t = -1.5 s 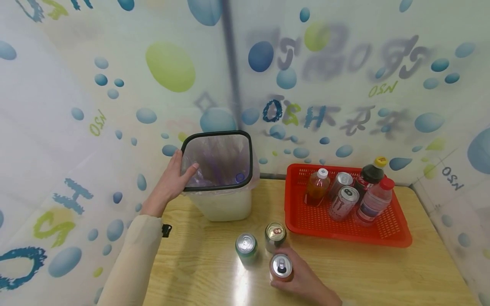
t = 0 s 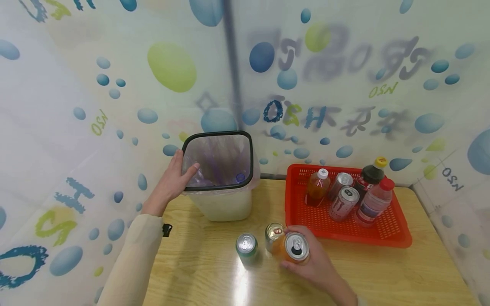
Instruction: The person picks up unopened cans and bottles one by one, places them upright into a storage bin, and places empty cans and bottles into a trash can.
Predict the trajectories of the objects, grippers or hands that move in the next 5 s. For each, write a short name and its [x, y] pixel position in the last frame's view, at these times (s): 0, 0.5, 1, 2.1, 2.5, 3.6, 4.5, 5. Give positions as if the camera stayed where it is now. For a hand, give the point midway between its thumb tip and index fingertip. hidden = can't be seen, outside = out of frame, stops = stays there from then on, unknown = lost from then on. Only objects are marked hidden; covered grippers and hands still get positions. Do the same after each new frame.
orange soda can: [291, 247] [288, 230] [281, 204] [233, 152] [228, 154] hidden hidden hidden
right hand: [279, 246] [278, 227] [272, 201] [224, 150] [218, 152] [220, 154] [268, 181] [268, 208]

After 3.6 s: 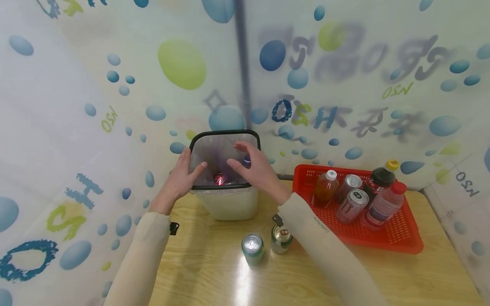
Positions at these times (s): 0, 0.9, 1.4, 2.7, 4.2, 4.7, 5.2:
green and white can with gold top: [281, 239] [281, 239] [281, 239] [281, 243] [296, 251] [316, 234] [339, 212]
right hand: [228, 154] [277, 182] [276, 209] [271, 242] [285, 249] [307, 231] [334, 210]

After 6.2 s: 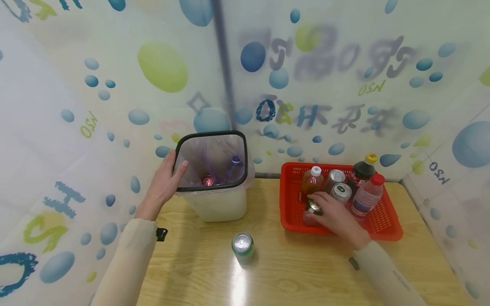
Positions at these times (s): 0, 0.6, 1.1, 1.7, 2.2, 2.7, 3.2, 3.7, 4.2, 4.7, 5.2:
green soda can with silver top: [243, 247] [243, 247] [243, 247] [243, 247] [243, 247] [243, 247] [243, 247] [242, 247] [257, 242] [281, 233] [319, 220]
left hand: [175, 156] [156, 170] [151, 187] [157, 203] [168, 216] [183, 225] [192, 232] [194, 233] [200, 231] [218, 231] [240, 231]
right hand: [304, 207] [301, 205] [300, 202] [301, 202] [303, 203] [277, 215] [234, 242] [232, 245] [248, 241] [271, 233] [311, 215]

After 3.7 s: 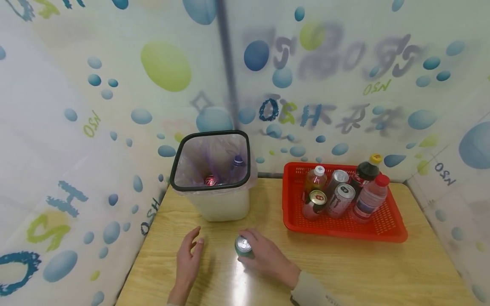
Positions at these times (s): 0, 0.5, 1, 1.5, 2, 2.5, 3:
green soda can with silver top: [244, 247] [259, 243] [284, 234] [322, 221] [356, 211] [353, 215] [346, 216]
left hand: [196, 233] [202, 231] [221, 231] [242, 231] [277, 222] [290, 217] [288, 218]
right hand: [234, 245] [250, 242] [274, 234] [315, 216] [350, 205] [348, 211] [342, 215]

